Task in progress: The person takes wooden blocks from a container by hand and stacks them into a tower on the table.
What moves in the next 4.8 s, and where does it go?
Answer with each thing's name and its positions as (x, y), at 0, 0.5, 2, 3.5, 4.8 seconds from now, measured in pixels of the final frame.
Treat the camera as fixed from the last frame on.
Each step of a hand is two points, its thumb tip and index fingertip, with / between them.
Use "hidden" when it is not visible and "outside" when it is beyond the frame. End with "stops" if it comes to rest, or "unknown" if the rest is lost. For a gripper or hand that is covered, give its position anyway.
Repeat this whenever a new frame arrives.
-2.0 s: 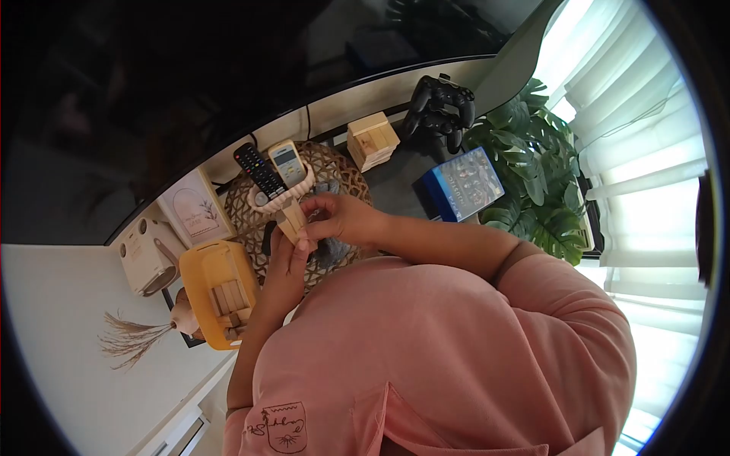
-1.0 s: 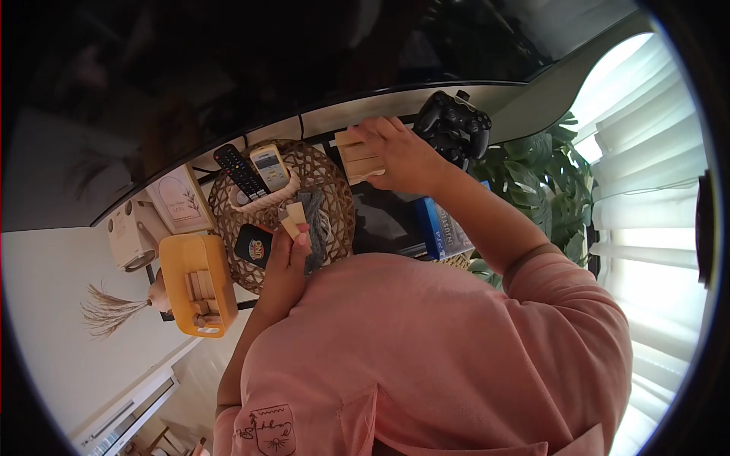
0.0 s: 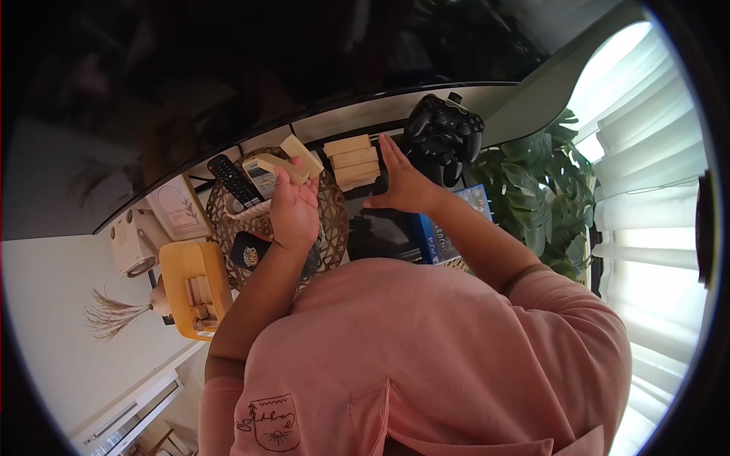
light wooden block: (302, 155) (323, 155) (302, 168) (340, 165) (325, 171)
light wooden block: (282, 169) (300, 165) (281, 179) (299, 185) hidden
left hand: (274, 172)/(293, 155) (287, 166)/(305, 154) (270, 184)/(285, 167) (292, 185)/(312, 176) (272, 209)/(248, 182)
right hand: (368, 204)/(386, 131) (374, 195)/(378, 134) (373, 180)/(356, 131) (353, 191)/(327, 120) (363, 186)/(342, 132)

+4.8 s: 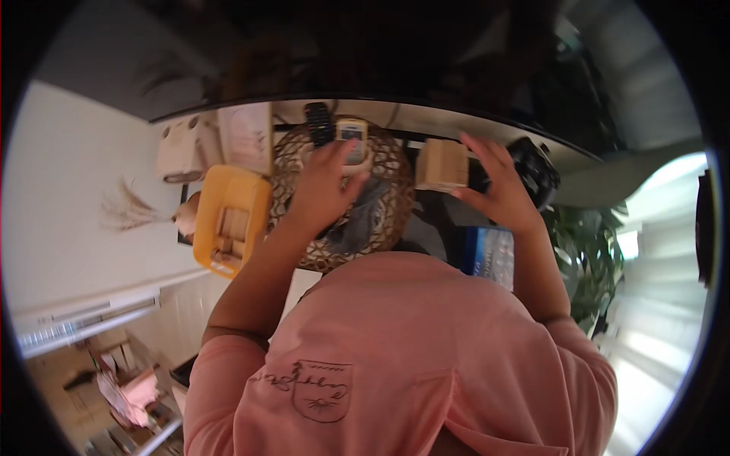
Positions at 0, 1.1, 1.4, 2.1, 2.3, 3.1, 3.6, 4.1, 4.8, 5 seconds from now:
light wooden block: hidden hidden hidden hidden (218, 223) (320, 241) (470, 167) (484, 166) stops
pair of wooden blocks: hidden hidden hidden hidden hidden (303, 247) (361, 216) (395, 207) (406, 215) (409, 209)
left hand: (362, 175)/(350, 140) (238, 228)/(221, 203) (238, 232)/(223, 200) (231, 226)/(225, 206) (224, 220)/(216, 199) (302, 234)/(310, 213) (371, 223)/(369, 203) (406, 201)/(407, 198) (416, 202)/(416, 198) (417, 215)/(417, 203)
right hand: (459, 192)/(465, 136) (271, 278)/(257, 254) (265, 281)/(257, 257) (262, 279)/(263, 253) (258, 259)/(265, 232) (329, 250)/(335, 233) (469, 178)/(475, 160) (438, 221)/(451, 165) (399, 249)/(414, 166) (397, 243)/(422, 164)

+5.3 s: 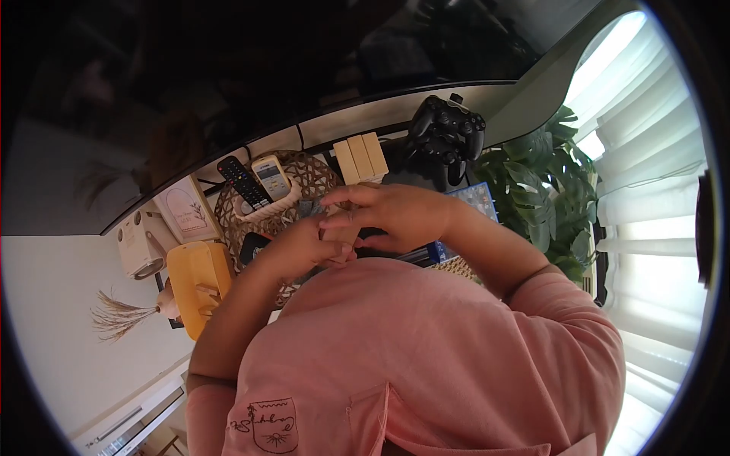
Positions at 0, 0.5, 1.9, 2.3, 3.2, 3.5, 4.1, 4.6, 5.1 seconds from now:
pair of wooden blocks: (339, 225) (352, 184) (358, 147) stops
light wooden block: hidden hidden hidden hidden hidden hidden (219, 310) (342, 187) (359, 173)
light wooden block: hidden hidden hidden hidden hidden hidden (206, 292) (184, 292) (187, 298)
left hand: (347, 244)/(352, 224) (346, 203)/(351, 186) (354, 165)/(326, 144) (281, 215)/(274, 196) (215, 303)/(212, 300) (211, 308)/(210, 298) (228, 320)/(225, 306) (201, 299)/(194, 280) (204, 307)/(199, 290)
right hand: (367, 253)/(324, 225) (380, 201)/(348, 169) (365, 190)/(380, 123) (388, 172)/(393, 120) (261, 302)/(243, 285) (251, 308)/(240, 290) (226, 329)/(229, 310) (362, 198)/(361, 190) (373, 183)/(363, 161)

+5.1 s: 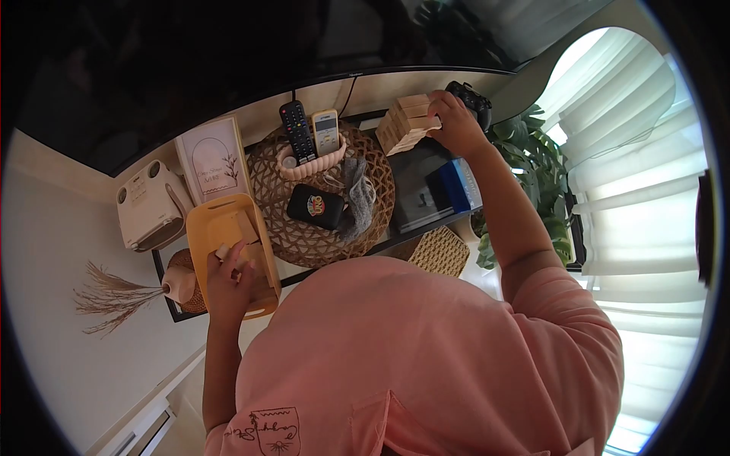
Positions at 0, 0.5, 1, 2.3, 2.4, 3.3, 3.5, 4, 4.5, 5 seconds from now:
light wooden block: (227, 255) (210, 271) (210, 273) (213, 273) (214, 273) (214, 278) (204, 290) (180, 321) (218, 362) (224, 309)
left hand: (250, 265)/(243, 244) (232, 285)/(225, 266) (232, 284)/(224, 266) (234, 282)/(226, 266) (235, 283)/(228, 266) (234, 287)/(227, 270) (219, 290)/(214, 269) (181, 323)/(158, 310) (219, 361)/(203, 346) (228, 309)/(219, 288)
right hand: (433, 132)/(430, 112) (426, 144)/(398, 88) (420, 140)/(379, 93) (439, 136)/(398, 86) (438, 135)/(397, 87) (432, 137)/(392, 88) (416, 134)/(387, 83) (240, 297)/(226, 283) (233, 295)/(222, 274) (247, 279)/(235, 267)

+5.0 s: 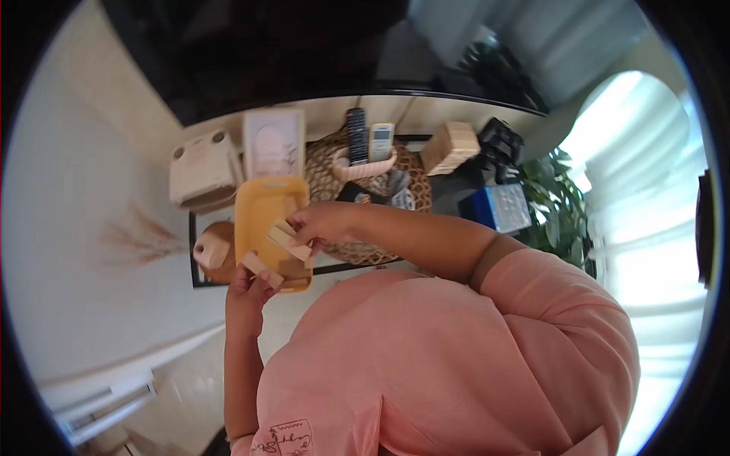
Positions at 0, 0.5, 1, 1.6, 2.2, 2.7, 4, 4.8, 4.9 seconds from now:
light wooden block: (262, 270) (458, 157) (468, 130) (463, 133) (468, 130) (468, 130) (468, 130) hidden hidden
pair of wooden blocks: (290, 239) (484, 156) (471, 129) stops
left hand: (265, 272)/(260, 252) (446, 163)/(436, 144) (457, 132)/(445, 116) (447, 138)/(434, 117) (449, 128)/(430, 117) (451, 110)/(439, 112) (473, 152)/(468, 105) (295, 207)/(277, 196) (297, 218)/(272, 212)
right hand: (291, 248)/(280, 238) (479, 161)/(477, 146) (471, 134)/(473, 126) (478, 131)/(473, 124) (479, 129)/(473, 126) (494, 122)/(467, 123) (480, 157)/(466, 108) (509, 172)/(504, 136) (494, 177)/(484, 143)

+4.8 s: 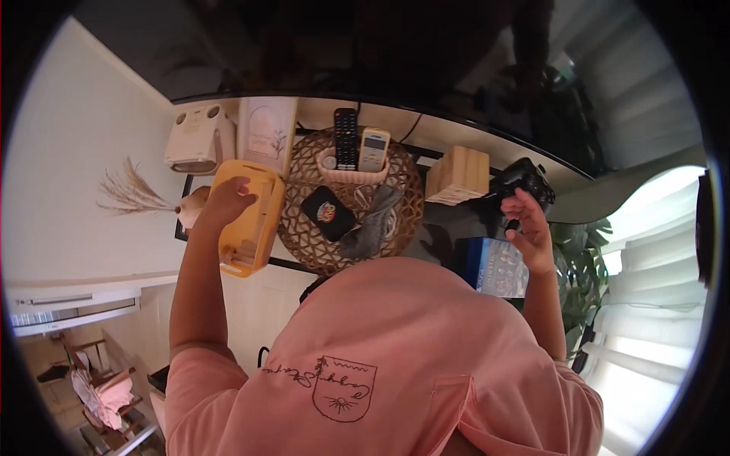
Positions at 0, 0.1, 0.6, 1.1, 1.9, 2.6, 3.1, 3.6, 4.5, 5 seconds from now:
pair of wooden blocks: hidden hidden hidden hidden (269, 203) (372, 221) (475, 186) (491, 174) (493, 164) hidden
bunch of wooden blocks: hidden hidden hidden (264, 188) (260, 215) (343, 221) (374, 222) (375, 223) (385, 216) (421, 181)
left hand: (259, 199)/(250, 182) (266, 207)/(252, 193) (278, 202)/(256, 189) (272, 207)/(256, 180) (270, 210)/(284, 202) (361, 231)/(361, 214) (392, 226)/(390, 205) (390, 224)/(386, 204) (393, 210)/(398, 196) (444, 192)/(437, 159)
right hand: (504, 239)/(517, 190) (477, 240)/(481, 193) (353, 265)/(340, 231) (317, 276)/(311, 251) (265, 218)/(281, 202) (365, 243)/(377, 224) (477, 201)/(477, 179) (495, 179)/(493, 158) (472, 192)/(472, 173) (494, 175)/(495, 169)

